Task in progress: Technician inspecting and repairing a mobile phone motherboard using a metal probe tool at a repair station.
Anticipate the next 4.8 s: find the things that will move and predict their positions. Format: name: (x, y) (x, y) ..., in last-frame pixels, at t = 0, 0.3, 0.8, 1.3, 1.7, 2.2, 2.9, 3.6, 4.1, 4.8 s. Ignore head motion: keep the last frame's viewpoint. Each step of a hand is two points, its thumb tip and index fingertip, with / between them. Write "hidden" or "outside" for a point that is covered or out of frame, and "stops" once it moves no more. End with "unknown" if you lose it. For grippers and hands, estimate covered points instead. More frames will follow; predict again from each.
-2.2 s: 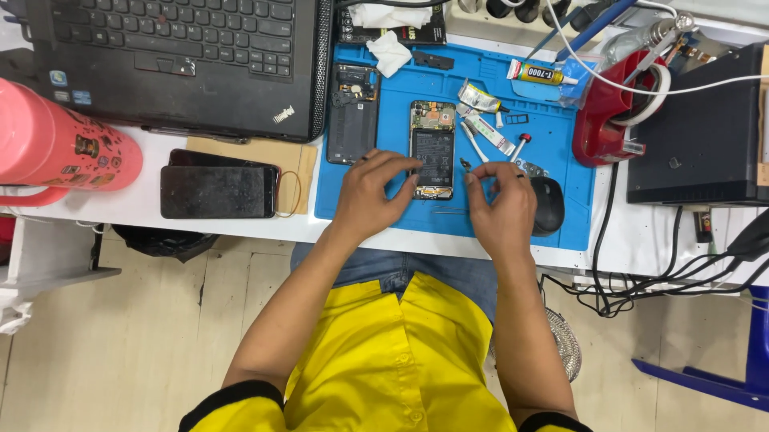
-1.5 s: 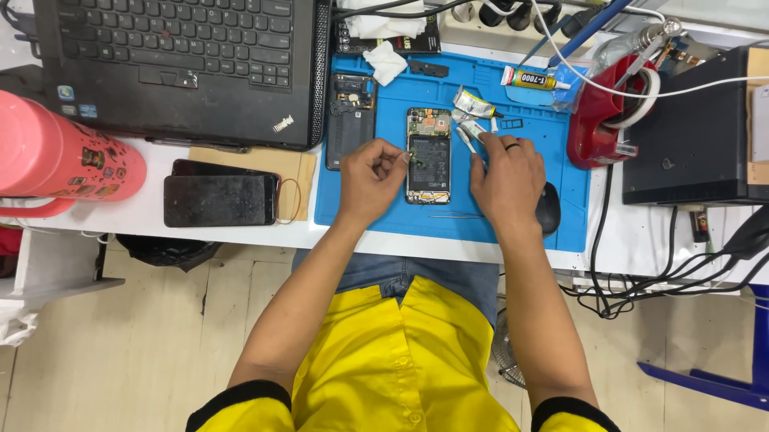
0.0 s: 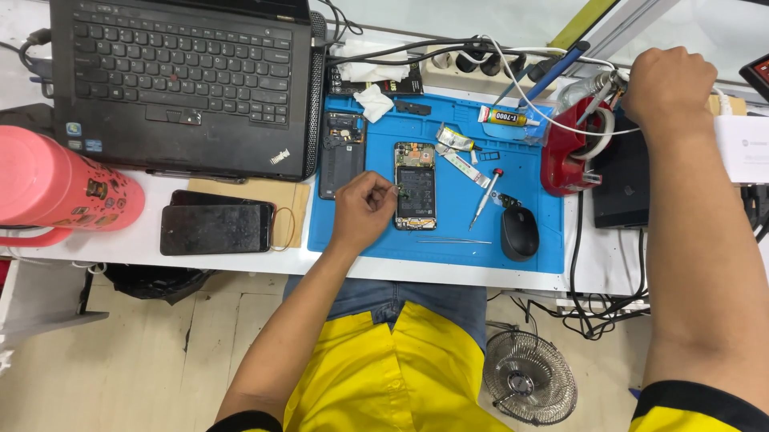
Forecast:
small white cleaning brush: hidden hidden hidden hidden (668, 186) (522, 394) (421, 185) (423, 189) stops
left hand: (394, 190)/(392, 200) (395, 189)/(391, 199) (395, 189)/(392, 199) (394, 188)/(392, 197) (395, 188)/(392, 198) (394, 186)/(392, 195) (393, 182)/(396, 183) stops
right hand: (642, 95)/(654, 77) (649, 92)/(658, 77) (654, 90)/(658, 77) (674, 71)/(662, 65) (672, 203)/(664, 195) (531, 419)/(536, 403) (434, 190)/(423, 184) (433, 191)/(425, 186) stops

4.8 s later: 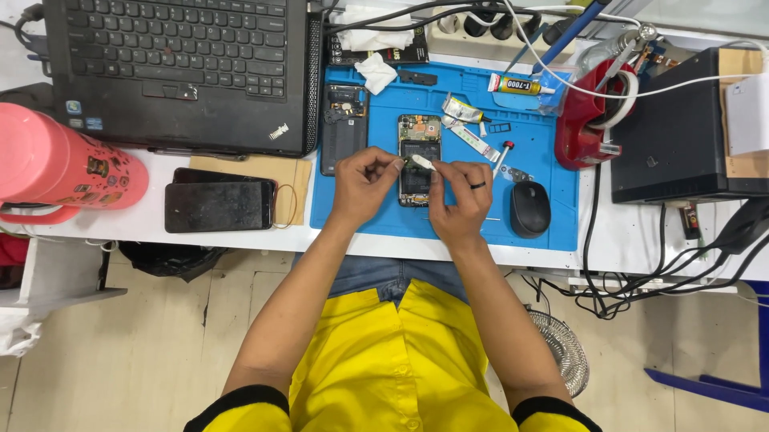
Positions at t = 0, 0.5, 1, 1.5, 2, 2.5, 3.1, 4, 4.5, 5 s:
small white cleaning brush: (428, 166) (449, 162) (456, 174) (445, 172) (436, 164) (428, 165) (433, 167) (430, 166) (437, 166) (445, 164)
small green circuit board: (410, 164) (418, 165) (430, 170) (421, 164) stops
left hand: (397, 161)/(400, 160) (406, 163)/(410, 161) (414, 168)/(420, 167) (405, 162)/(410, 164) stops
right hand: (439, 170)/(430, 163) (461, 169)/(449, 161) (446, 170)/(439, 172) (445, 174)/(449, 167) (443, 167)/(440, 167) (437, 167)/(435, 169) (442, 168)/(439, 170) (443, 167)/(438, 169) (448, 168)/(442, 170) (453, 168)/(448, 169)

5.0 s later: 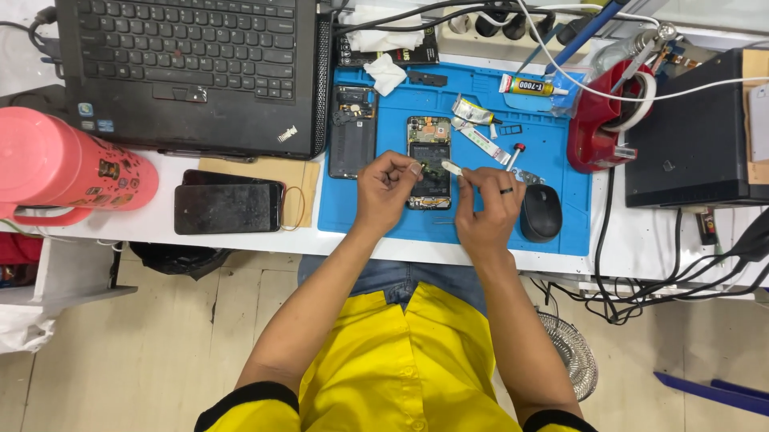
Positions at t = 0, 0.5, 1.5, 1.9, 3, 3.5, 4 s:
small white cleaning brush: (455, 169) (468, 174) (458, 178) (444, 177) (440, 182) (448, 177) (443, 181)
left hand: (414, 165)/(419, 166) (412, 162)/(417, 162) (428, 169)/(435, 162) stops
right hand: (463, 174)/(458, 175) (469, 177)/(464, 174) (474, 183)/(462, 162) (453, 183)/(447, 177) stops

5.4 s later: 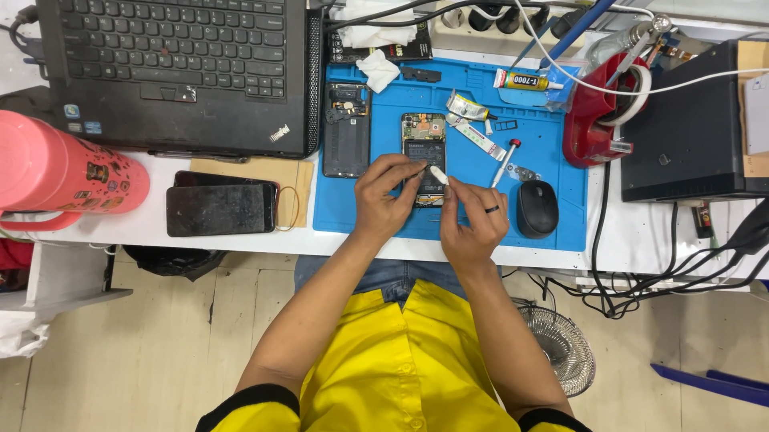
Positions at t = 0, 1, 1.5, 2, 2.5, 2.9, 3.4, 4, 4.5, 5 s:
small white cleaning brush: (442, 178) (431, 182) (439, 178) (460, 169) (446, 175) (447, 176) (474, 170) (447, 146) (453, 148) (446, 151)
small green circuit board: (428, 169) (423, 173) (428, 172) (430, 170) (430, 172) (431, 171) (444, 169) (431, 147) stops
left hand: (418, 168)/(428, 162) (416, 170)/(426, 163) (421, 170)/(427, 164) (421, 171)/(426, 164) (423, 170)/(432, 164) (421, 170)/(431, 164) (434, 165)/(442, 159) (427, 147)/(432, 140) stops
right hand: (450, 188)/(444, 180) (445, 187)/(440, 180) (453, 182)/(447, 177) (468, 178)/(462, 170) (463, 175)/(451, 174) (461, 174)/(449, 174) (489, 167)/(477, 165) (465, 140)/(454, 147) stops

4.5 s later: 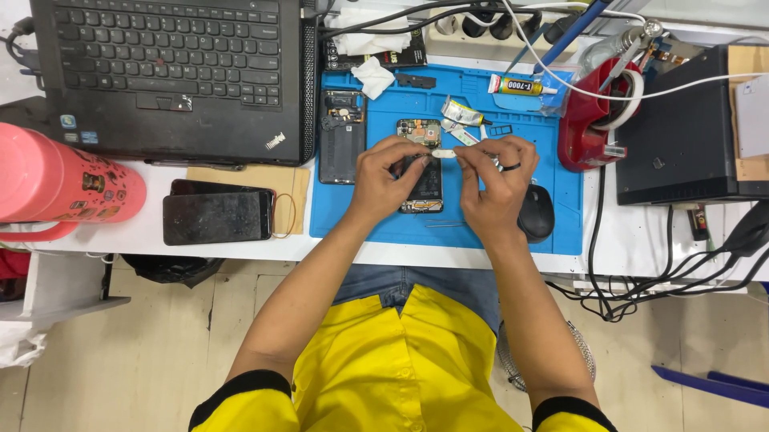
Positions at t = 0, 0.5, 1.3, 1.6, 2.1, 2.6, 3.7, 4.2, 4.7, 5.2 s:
small white cleaning brush: (448, 154) (441, 156) (444, 157) (439, 158) (457, 154) (469, 157) (470, 150) (440, 159) stops
right hand: (463, 147)/(451, 156) (463, 147)/(449, 155) (465, 150)/(449, 158) (464, 151)/(449, 159) (454, 162)/(447, 157) (452, 154)/(444, 159) (448, 159)/(446, 141) (456, 166)/(443, 152) (451, 161)/(440, 153) (460, 155)/(448, 147)

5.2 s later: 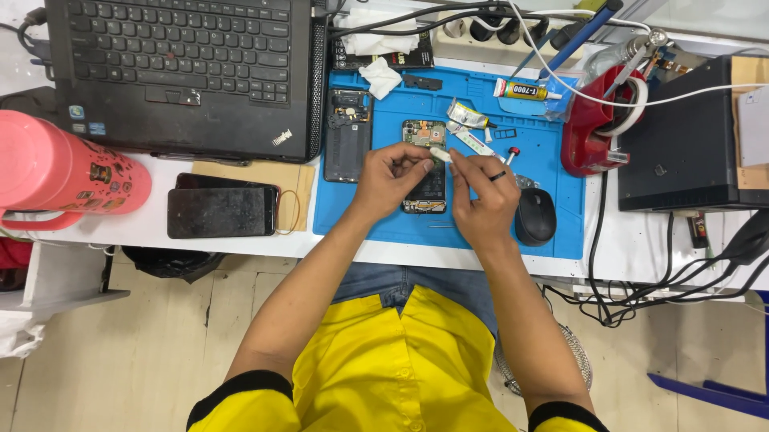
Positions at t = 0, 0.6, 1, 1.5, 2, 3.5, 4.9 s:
small white cleaning brush: (445, 156) (487, 136) (457, 163) (434, 165) (444, 157) (453, 144) (468, 151)
small green circuit board: (435, 158) (436, 157) (434, 155) (420, 152) (424, 149) (430, 157) (429, 153)
left hand: (426, 162)/(429, 154) (427, 163)/(430, 155) (427, 161)/(428, 153) (417, 154)/(417, 152) (414, 152)/(417, 146) (423, 158)/(423, 152) (420, 156)/(423, 154)
right hand: (464, 157)/(453, 149) (482, 151)/(471, 140) (445, 161)/(441, 157) (455, 169)/(442, 153) (460, 159)/(446, 156) (449, 151)/(440, 139) (458, 152)/(451, 144)

